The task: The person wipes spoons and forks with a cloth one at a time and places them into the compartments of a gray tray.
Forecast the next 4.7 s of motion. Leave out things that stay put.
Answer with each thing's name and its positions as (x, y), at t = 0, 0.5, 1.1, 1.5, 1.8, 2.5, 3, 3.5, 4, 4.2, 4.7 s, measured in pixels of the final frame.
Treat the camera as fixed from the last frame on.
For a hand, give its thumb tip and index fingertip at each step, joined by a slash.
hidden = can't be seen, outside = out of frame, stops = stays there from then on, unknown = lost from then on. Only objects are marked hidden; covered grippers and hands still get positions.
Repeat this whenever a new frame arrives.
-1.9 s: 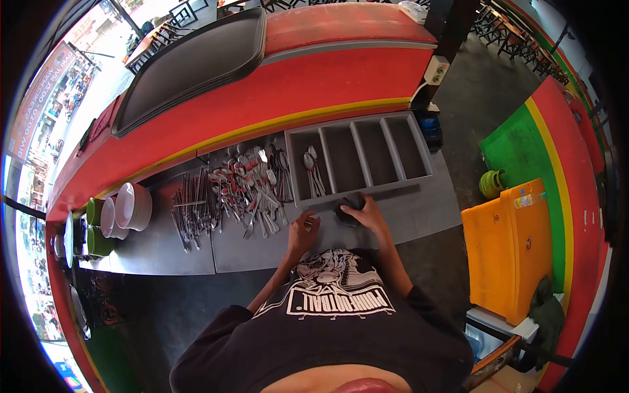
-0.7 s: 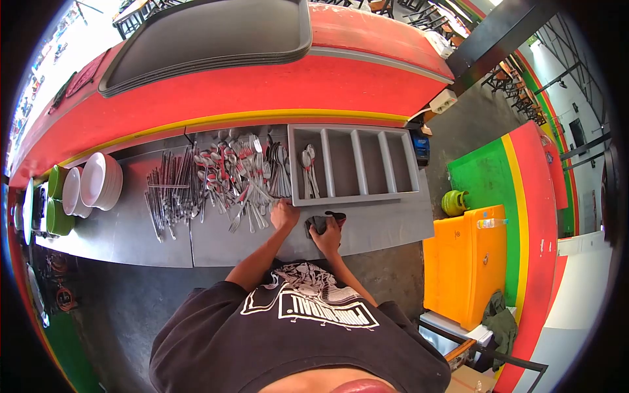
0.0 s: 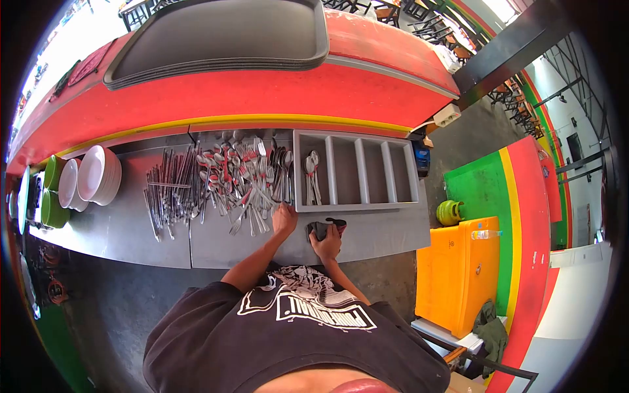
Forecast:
dark gray cloth: (321, 229) (321, 229) (303, 228) (302, 223) (304, 223) (304, 222) (305, 221) (304, 224) (308, 229) (310, 238) (311, 241)
left hand: (290, 208)/(288, 208) (293, 210)/(289, 208) (297, 205)/(290, 209) (295, 203)/(290, 210) (295, 202)/(289, 209) (298, 218)/(300, 197) (298, 213)/(301, 192) (294, 207)/(297, 183) (292, 205)/(292, 190) (290, 203)/(289, 188) (288, 203)/(281, 196)
right hand: (313, 232)/(328, 224) (313, 230)/(328, 223) (310, 217)/(306, 213) (315, 211)/(306, 206) (318, 212)/(310, 206) (317, 212)/(309, 206) (318, 211)/(310, 206) (314, 214)/(308, 210) (309, 221)/(309, 219) (309, 228)/(312, 225) (312, 229)/(315, 227)

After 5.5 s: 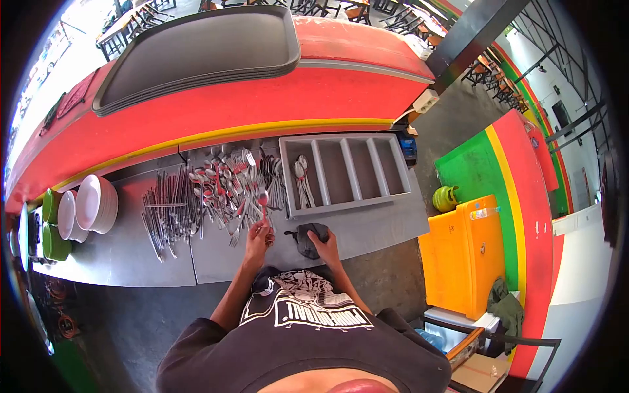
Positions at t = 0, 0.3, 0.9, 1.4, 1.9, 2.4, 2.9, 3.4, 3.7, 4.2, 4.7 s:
dark gray cloth: (310, 240) (304, 228) (319, 217) (337, 213) (300, 231) (310, 227) (320, 216) (337, 211) (343, 215) (315, 225) (320, 221)
metal spoon: (264, 209) (295, 200) (304, 232) (309, 217) (296, 196) (312, 206) (314, 211) (311, 227) (319, 215) (319, 207) (317, 204)
left hand: (264, 223)/(267, 224) (290, 230)/(289, 221) (297, 247)/(300, 236) (298, 243)/(299, 231) (289, 230)/(290, 219) (295, 233)/(299, 233) (296, 243)/(302, 227) (297, 247)/(307, 230) (295, 236)/(303, 227) (297, 233)/(308, 240) (303, 237)/(310, 238)
right hand: (310, 233)/(313, 228) (300, 228)/(305, 219) (315, 211)/(325, 207) (339, 203)/(347, 204) (294, 232)/(301, 222) (305, 222)/(312, 215) (315, 210)/(325, 207) (340, 202)/(346, 202) (361, 205)/(357, 202) (315, 220)/(310, 216) (312, 217)/(315, 211)

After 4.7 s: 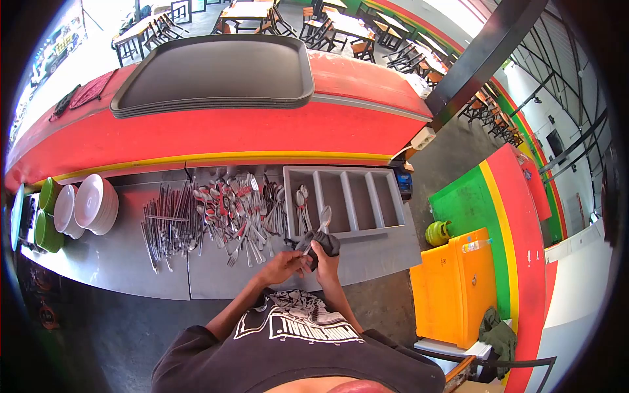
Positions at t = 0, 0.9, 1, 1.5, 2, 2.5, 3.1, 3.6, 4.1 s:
dark gray cloth: (319, 247) (310, 242) (309, 244) (327, 238) (331, 237) (312, 246) (331, 239) stops
metal spoon: (318, 230) (313, 230) (313, 231) (305, 251) (297, 225) (315, 227) (311, 250) stops
left hand: (304, 261)/(309, 262) (292, 257)/(298, 261) (293, 259)/(298, 263) (287, 267)/(291, 271) (283, 253)/(289, 257) (296, 259)/(298, 262) (298, 263)/(300, 268) stops
right hand: (313, 243)/(315, 237) (304, 246)/(311, 239) (300, 246)/(310, 238) (325, 234)/(334, 231) (327, 237)/(334, 234) (303, 246)/(313, 237) (329, 234)/(335, 230) stops

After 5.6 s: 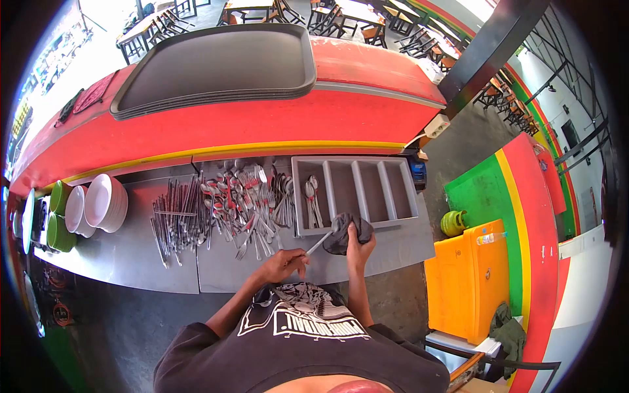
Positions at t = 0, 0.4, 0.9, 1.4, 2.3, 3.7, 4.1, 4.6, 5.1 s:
dark gray cloth: (347, 234) (335, 249) (313, 261) (313, 263) (314, 262) (312, 258) (313, 255) (316, 249) (311, 258)
metal spoon: (324, 238) (314, 211) (301, 204) (316, 211) (310, 224) hidden hidden hidden hidden
left hand: (303, 260)/(306, 264) (302, 244)/(307, 249) (297, 235)/(304, 242) (302, 244)/(311, 252) (310, 241)/(316, 252) (283, 249)/(275, 240) (293, 237)/(287, 232) (291, 232)/(288, 233) (289, 249)/(287, 250)
right hand: (353, 224)/(358, 223) (328, 243)/(335, 237) (311, 242)/(309, 237) (309, 240)/(301, 235) (311, 238)/(308, 240) (306, 269)/(317, 246) (308, 268)/(316, 247) (319, 259)/(321, 240) (315, 273)/(310, 248)

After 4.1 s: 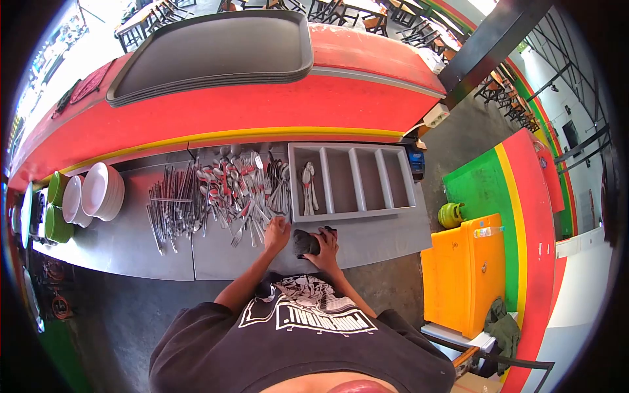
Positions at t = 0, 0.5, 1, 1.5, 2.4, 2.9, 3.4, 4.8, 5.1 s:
dark gray cloth: (309, 243) (312, 236) (306, 245) (316, 243) (323, 227) (320, 229) (345, 216) (347, 211) (355, 204)
metal spoon: hidden hidden (274, 220) (284, 234) (313, 188) (311, 190) (333, 195) (326, 225) (324, 216)
left hand: (288, 224)/(282, 219) (287, 218)/(284, 220) (284, 236)/(282, 237) (278, 254)/(281, 257) (299, 235)/(301, 215) (295, 235)/(299, 218) (316, 235)/(316, 233) (318, 243)/(316, 240) (313, 236)/(312, 235)
right hand: (304, 256)/(312, 234) (315, 246)/(317, 227) (310, 261)/(305, 235) (319, 247)/(316, 235) (316, 239)/(325, 212) (315, 238)/(320, 216) (337, 225)/(348, 202) (343, 206)/(356, 198) (353, 204)/(366, 197)

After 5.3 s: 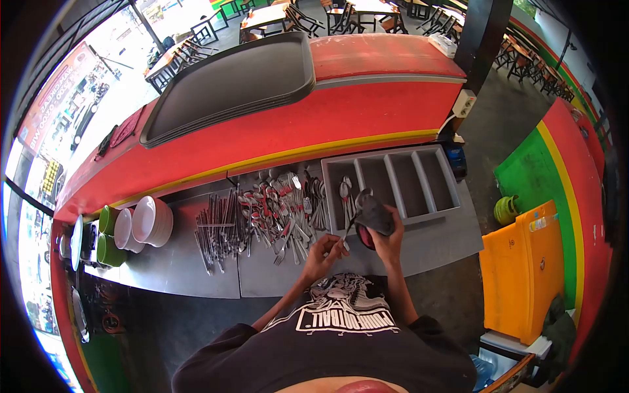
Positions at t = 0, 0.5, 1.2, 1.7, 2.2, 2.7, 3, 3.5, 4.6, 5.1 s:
dark gray cloth: (372, 217) (344, 238) (373, 221) (384, 216) (387, 214) (384, 218) (354, 235) (366, 226) (365, 238) (366, 238)
metal spoon: (354, 219) (345, 206) (351, 235) (359, 232) (361, 234) (350, 206) (339, 200) (363, 209) (368, 202) (368, 210)
left hand: (341, 244)/(342, 243) (328, 243)/(329, 240) (343, 251)/(342, 250) (352, 247)/(350, 245) (352, 249)/(350, 249) (337, 234)/(339, 237) (333, 231)/(334, 233) (346, 245)/(345, 245) (343, 236)/(345, 245) (350, 242)/(354, 246)
right hand: (367, 222)/(379, 209) (341, 247)/(345, 225) (367, 222)/(378, 210) (380, 215)/(391, 205) (385, 212)/(396, 204) (380, 217)/(392, 205) (350, 242)/(354, 221) (361, 228)/(369, 213) (363, 241)/(364, 218) (362, 240)/(365, 221)

